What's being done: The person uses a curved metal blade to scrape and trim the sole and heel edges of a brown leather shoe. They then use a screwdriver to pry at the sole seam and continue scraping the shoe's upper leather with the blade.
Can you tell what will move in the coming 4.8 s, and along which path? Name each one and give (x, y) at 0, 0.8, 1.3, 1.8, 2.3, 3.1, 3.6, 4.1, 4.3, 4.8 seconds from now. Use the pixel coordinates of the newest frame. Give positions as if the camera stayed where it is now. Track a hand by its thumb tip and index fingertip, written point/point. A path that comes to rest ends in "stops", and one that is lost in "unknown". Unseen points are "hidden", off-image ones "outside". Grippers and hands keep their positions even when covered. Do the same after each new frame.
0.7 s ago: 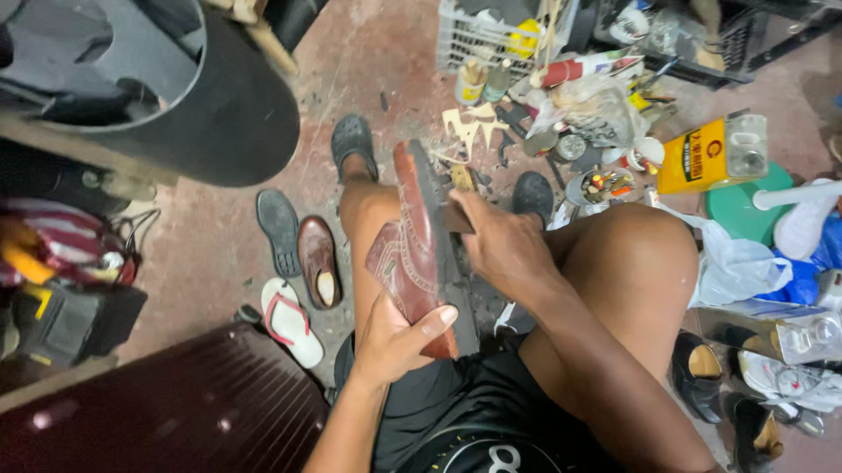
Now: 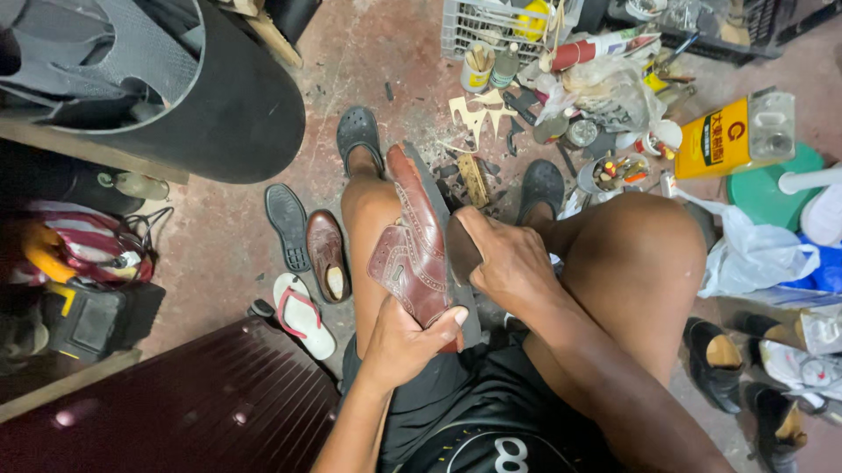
brown leather shoe with black sole: (424, 247) (429, 249) (426, 251) (433, 252) (430, 257) (438, 257) (443, 258) (444, 267) (433, 277) (451, 273)
curved metal blade: (460, 247) (457, 251) (451, 225) (462, 251) (460, 226) (473, 230) (478, 235) (465, 211) (486, 197) (574, 188)
left hand: (459, 315)/(451, 283) (463, 314)/(446, 268) (462, 316)/(441, 259) (464, 321)/(448, 271) (460, 328)/(452, 289) (465, 332)/(457, 322) (467, 331)/(464, 313) (465, 342)/(453, 276) (433, 351)/(432, 279) (392, 332)/(425, 258)
right hand: (482, 259)/(465, 219) (482, 252)/(468, 212) (470, 235)/(463, 197) (481, 254)/(468, 215) (471, 239)/(463, 212) (484, 243)/(474, 215) (494, 252)/(486, 217) (464, 216)/(460, 207) (472, 214)/(476, 233) (529, 209)/(514, 190)

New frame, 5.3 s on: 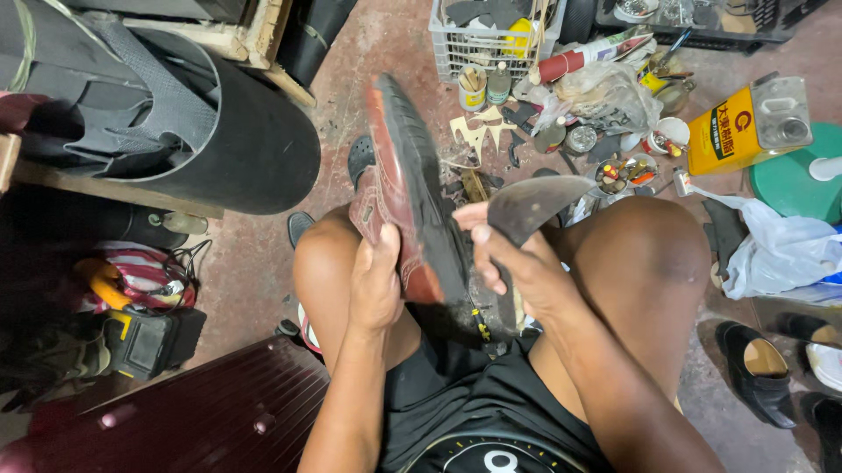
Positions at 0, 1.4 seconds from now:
left hand: (386, 230)/(399, 197) (371, 203)/(408, 185)
right hand: (478, 232)/(461, 215) (466, 241)/(464, 232)

